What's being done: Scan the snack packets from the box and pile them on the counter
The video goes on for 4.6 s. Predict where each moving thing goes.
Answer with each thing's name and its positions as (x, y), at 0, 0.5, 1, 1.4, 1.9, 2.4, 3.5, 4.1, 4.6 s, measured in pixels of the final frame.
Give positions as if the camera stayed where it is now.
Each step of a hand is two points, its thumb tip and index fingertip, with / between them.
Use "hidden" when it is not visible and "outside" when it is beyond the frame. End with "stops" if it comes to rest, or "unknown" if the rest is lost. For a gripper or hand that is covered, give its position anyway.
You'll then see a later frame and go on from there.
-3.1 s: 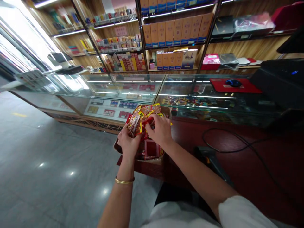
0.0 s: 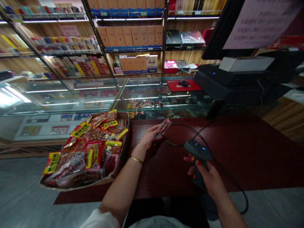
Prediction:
black handheld barcode scanner: (199, 158) (183, 166) (185, 166) (210, 168) (239, 172) (208, 165) (192, 162) (197, 161) (191, 165)
clear packet of dark snack: (164, 128) (164, 133) (164, 134) (194, 137) (229, 136) stops
red-bordered snack packet: (93, 155) (93, 155) (93, 155) (93, 155) (93, 155) (93, 155) (99, 155) (144, 138) (157, 138)
left hand: (162, 130)/(163, 126) (162, 133)/(166, 131) (161, 134)/(165, 131) (196, 141)/(196, 139) (198, 144)/(201, 134) (165, 132)/(167, 127) (99, 150)/(95, 148) (136, 132)/(136, 133) (157, 138)/(156, 134)
right hand: (196, 160)/(189, 160) (183, 174)/(182, 174) (185, 174)/(186, 179) (206, 177)/(202, 181) (231, 180)/(221, 184) (204, 174)/(201, 177) (191, 173)/(190, 174) (192, 170)/(192, 172) (188, 176)/(190, 182)

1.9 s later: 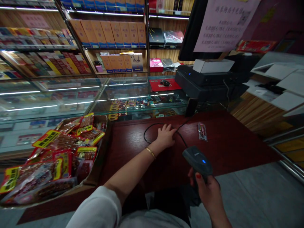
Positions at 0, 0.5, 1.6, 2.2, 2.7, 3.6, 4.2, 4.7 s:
black handheld barcode scanner: (198, 165) (175, 160) (166, 160) (170, 159) (165, 164) (164, 164) (186, 166) (170, 164)
red-bordered snack packet: (62, 165) (62, 165) (65, 167) (115, 143) (133, 141) (133, 142) (178, 134) (186, 138)
left hand: (175, 142)/(178, 132) (141, 134)/(144, 129) (66, 161)/(63, 159) (109, 138)/(109, 139) (135, 141)/(135, 136) (136, 141)/(136, 136) (178, 135)/(178, 133) (100, 156)/(102, 147)
right hand: (194, 172)/(190, 176) (173, 170)/(172, 173) (162, 171)/(165, 171) (164, 168)/(167, 169) (161, 174)/(164, 178) (161, 172)/(165, 179) (180, 172)/(181, 179) (166, 173)/(168, 178)

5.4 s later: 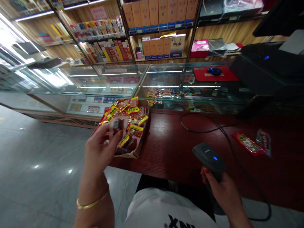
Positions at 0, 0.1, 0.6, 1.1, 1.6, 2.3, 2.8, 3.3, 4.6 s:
black handheld barcode scanner: (209, 161) (212, 161) (210, 165) (210, 164) (216, 166) (236, 176) (204, 161) (209, 162) (203, 164)
clear packet of dark snack: (137, 127) (141, 125) (176, 139) (176, 139) (187, 138) (250, 149) stops
yellow-ended snack stick packet: hidden hidden (119, 132) (119, 132) (119, 132) (119, 132) (116, 128) (121, 126) (178, 130)
right hand: (204, 170)/(203, 172) (205, 169)/(204, 172) (206, 174)/(207, 175) (209, 173)/(206, 179) (216, 176)/(212, 178) (229, 186)/(220, 186) (199, 172)/(197, 172) (204, 173)/(202, 173) (200, 173)/(199, 174)

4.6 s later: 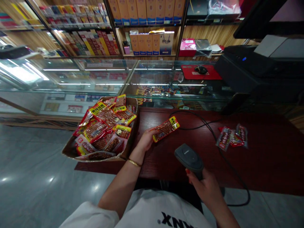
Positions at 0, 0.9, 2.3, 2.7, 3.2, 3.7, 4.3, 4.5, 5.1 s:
black handheld barcode scanner: (190, 161) (237, 177) (201, 162) (195, 161) (195, 161) (208, 161) (209, 166) (198, 162) (198, 163)
yellow-ended snack stick packet: (166, 129) (237, 131) (232, 130) stops
small clear snack packet: hidden hidden (160, 138) (164, 138) (164, 138) (194, 134) (224, 135) stops
red-bordered snack packet: hidden hidden (117, 145) (117, 145) (117, 145) (117, 145) (117, 145) (115, 145) (106, 143)
left hand: (160, 132)/(162, 127) (235, 136)/(240, 134) (159, 129)/(166, 130) (165, 140)/(168, 134) (163, 142)/(167, 135) (192, 137)/(193, 130) (185, 131)/(193, 126) (124, 137)/(126, 132) (101, 143)/(101, 136)
right hand: (187, 170)/(186, 171) (227, 181)/(222, 189) (194, 170)/(193, 173) (191, 170)/(191, 172) (192, 170)/(193, 173) (202, 168)/(197, 168) (199, 172)/(195, 175) (193, 168)/(189, 169) (194, 169)/(189, 170)

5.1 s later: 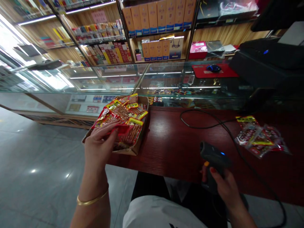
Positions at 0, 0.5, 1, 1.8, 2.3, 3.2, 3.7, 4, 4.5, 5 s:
black handheld barcode scanner: (214, 161) (213, 157) (201, 154) (205, 154) (205, 153) (269, 181) (230, 164) (216, 161) stops
red-bordered snack packet: (121, 130) (172, 126) (171, 121) (169, 118) (171, 119) (229, 127) (268, 133) stops
yellow-ended snack stick packet: (133, 132) (133, 132) (133, 132) (133, 132) (133, 132) (133, 132) (133, 132) (132, 131) (138, 119) (171, 127)
left hand: (117, 130)/(117, 125) (174, 124)/(172, 122) (172, 121)/(173, 116) (171, 120)/(170, 115) (172, 121)/(171, 118) unknown
right hand: (209, 166)/(204, 169) (204, 163)/(202, 161) (196, 162)/(196, 164) (199, 161)/(199, 166) (199, 160)/(200, 167) (252, 181)/(243, 193) (220, 171)/(217, 177) (206, 170)/(205, 175) stops

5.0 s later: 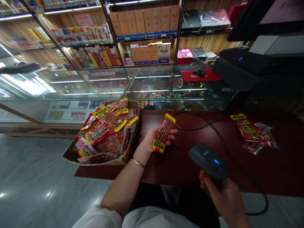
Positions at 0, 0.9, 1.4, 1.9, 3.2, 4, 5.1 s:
black handheld barcode scanner: (209, 164) (203, 163) (225, 170) (242, 179) (212, 164) (203, 163) (209, 163)
yellow-ended snack stick packet: (163, 132) (163, 136) (200, 136) (238, 143) stops
slim clear snack packet: (127, 137) (127, 137) (127, 137) (127, 137) (169, 131) (163, 138) (164, 138)
left hand: (164, 125)/(172, 127) (165, 141)/(172, 130) (199, 134)/(203, 134) (218, 138)/(224, 133) (174, 136)/(174, 130) (168, 131)/(173, 137) (168, 133)/(173, 137)
right hand: (201, 174)/(201, 179) (198, 173)/(201, 182) (218, 178)/(216, 183) (227, 187)/(224, 193) (204, 175)/(203, 178) (198, 172)/(198, 173) (204, 176)/(203, 177)

